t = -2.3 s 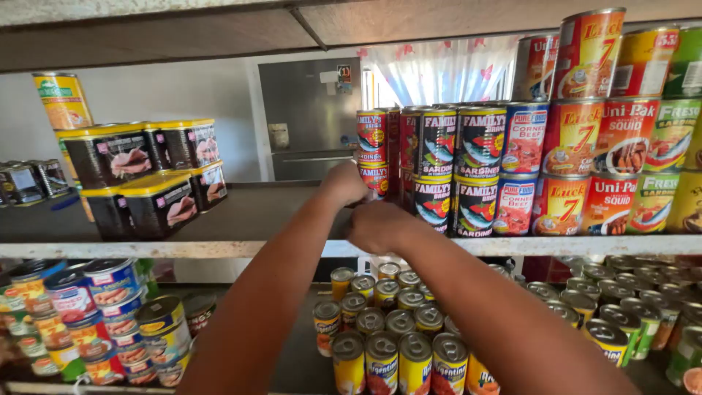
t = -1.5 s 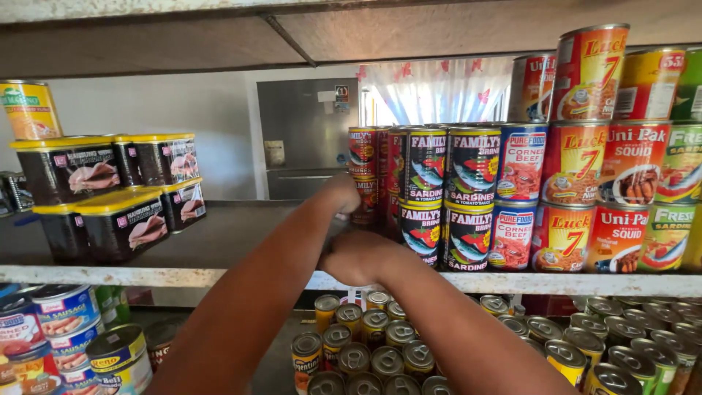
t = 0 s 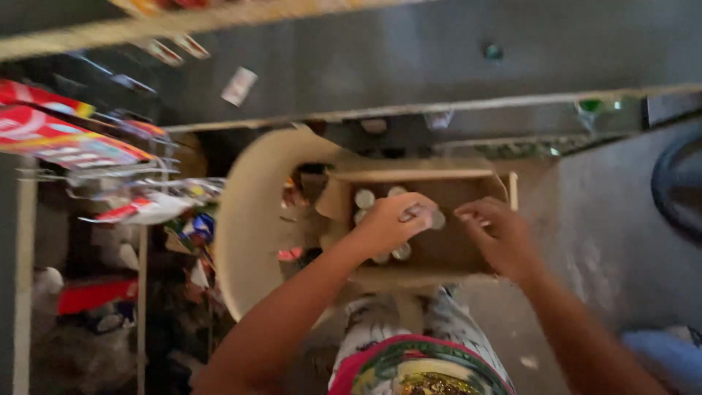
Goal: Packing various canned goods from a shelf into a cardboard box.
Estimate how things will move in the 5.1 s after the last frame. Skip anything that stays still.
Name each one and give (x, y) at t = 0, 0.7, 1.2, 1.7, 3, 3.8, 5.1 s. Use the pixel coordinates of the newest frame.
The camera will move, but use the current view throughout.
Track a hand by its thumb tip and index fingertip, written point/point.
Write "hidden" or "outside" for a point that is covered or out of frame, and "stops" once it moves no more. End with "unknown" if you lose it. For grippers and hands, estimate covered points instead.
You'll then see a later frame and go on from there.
red Family's sardines can: hidden hidden (438, 240) (444, 237) (457, 227) hidden hidden
red Family's sardines can: hidden (404, 206) (404, 206) (397, 206) (421, 232) hidden hidden
left hand: (429, 220)/(431, 206) (407, 237)/(407, 229) (433, 251)/(430, 227) (390, 214)/(388, 196) (410, 211)/(424, 208) unknown
right hand: (466, 222)/(460, 214) (450, 248)/(448, 244) (442, 261)/(442, 235) (444, 253)/(455, 234) (447, 232)/(452, 210) unknown

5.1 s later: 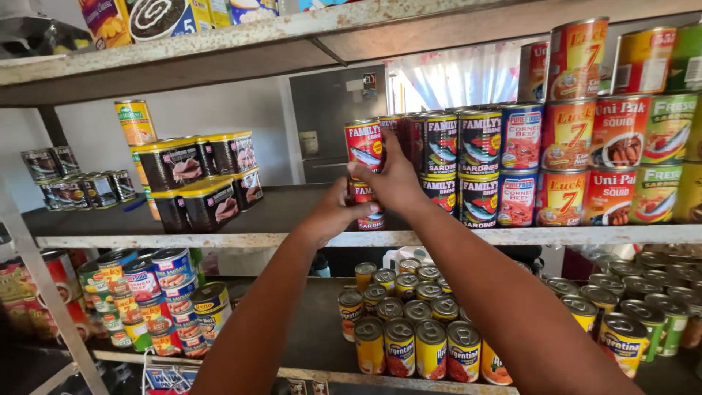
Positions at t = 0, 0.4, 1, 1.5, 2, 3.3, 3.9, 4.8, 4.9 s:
red Family's sardines can: (364, 146) (367, 149) (373, 145) (384, 143) (385, 142) hidden hidden hidden hidden
red Family's sardines can: (366, 202) (369, 204) (374, 188) (385, 189) (387, 185) hidden hidden hidden hidden
left hand: (374, 208)/(367, 184) (372, 208)/(369, 182) (374, 193)/(372, 180) (388, 193)/(384, 179) (391, 193)/(383, 178) outside outside outside outside
right hand: (351, 167)/(381, 129) (349, 176)/(382, 135) (358, 215)/(359, 205) (343, 228)/(356, 230) (345, 228)/(353, 233) outside outside outside outside

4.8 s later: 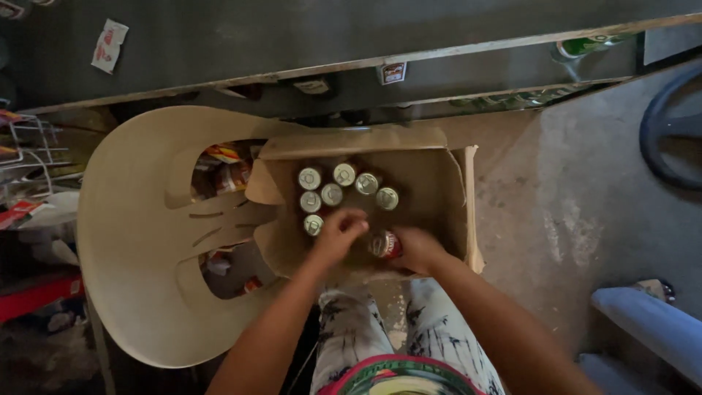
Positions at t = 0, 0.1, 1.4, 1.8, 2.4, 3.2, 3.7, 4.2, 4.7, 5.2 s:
red Family's sardines can: (385, 245) (389, 235) (404, 254) (351, 272) hidden hidden hidden hidden hidden hidden
red Family's sardines can: (331, 194) (331, 194) (350, 246) (258, 284) hidden hidden hidden hidden hidden hidden
left hand: (368, 231)/(364, 217) (347, 205)/(337, 190) (328, 251)/(350, 208) (292, 298)/(277, 210) unknown
right hand: (388, 265)/(387, 237) (394, 258)/(392, 233) (387, 258)/(385, 214) (341, 252)/(356, 181) unknown

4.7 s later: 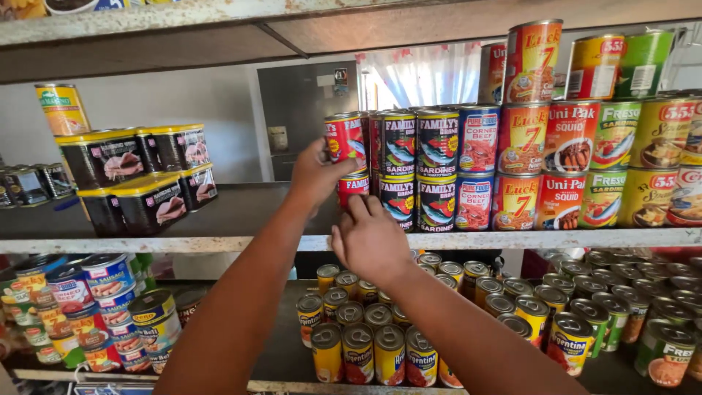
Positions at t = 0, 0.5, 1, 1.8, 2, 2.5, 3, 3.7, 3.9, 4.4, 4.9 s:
left hand: (357, 161)/(348, 143) (359, 189)/(350, 164) (361, 185)/(348, 170) (367, 276)/(366, 270) outside outside outside outside outside outside outside
right hand: (334, 232)/(347, 223) (334, 233)/(350, 224) (332, 233)/(352, 233) (371, 317)/(372, 292) outside outside outside outside outside outside outside

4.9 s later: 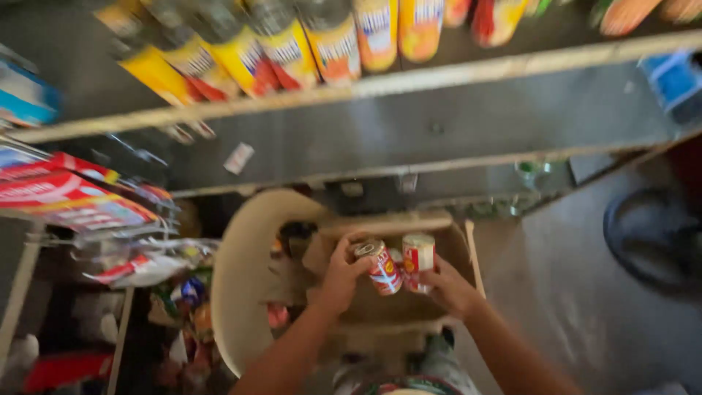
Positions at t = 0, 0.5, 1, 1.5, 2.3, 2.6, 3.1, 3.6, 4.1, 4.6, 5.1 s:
red Family's sardines can: (419, 262) (390, 207) outside hidden hidden outside hidden hidden hidden hidden hidden
red Family's sardines can: (378, 267) (341, 212) hidden hidden hidden hidden hidden hidden hidden hidden hidden
left hand: (375, 263)/(370, 235) (358, 212)/(338, 157) unknown
right hand: (415, 275)/(404, 254) (387, 223)/(382, 190) outside unknown

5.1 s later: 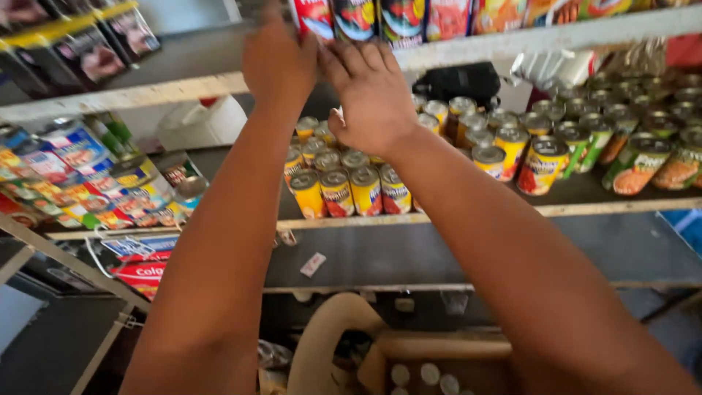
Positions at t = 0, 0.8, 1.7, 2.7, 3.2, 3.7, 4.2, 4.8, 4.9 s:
red Family's sardines can: (314, 20) hidden hidden hidden hidden outside stops
red Family's sardines can: (430, 374) hidden (421, 355) (435, 381) (439, 318) (432, 278) (445, 295) (411, 253) (395, 233)
red Family's sardines can: (450, 385) (450, 385) (450, 385) (465, 361) (478, 301) (479, 248) (443, 192) (415, 135) (393, 109)
left hand: (315, 46)/(298, 38) (454, 357)/(453, 350) (422, 362)/(423, 353) (448, 388)/(430, 365) (423, 305)/(431, 294) (444, 284)/(432, 235) (464, 285)/(448, 216) (432, 235)/(422, 177) (424, 216)/(415, 143)
right hand: (337, 120)/(330, 57) (481, 363)/(478, 350) (449, 371)/(452, 346) (460, 364)/(475, 340) (486, 297)/(485, 267) (484, 239)/(470, 213) (436, 204)/(443, 118) (402, 142)/(411, 65) (376, 114)/(393, 23)

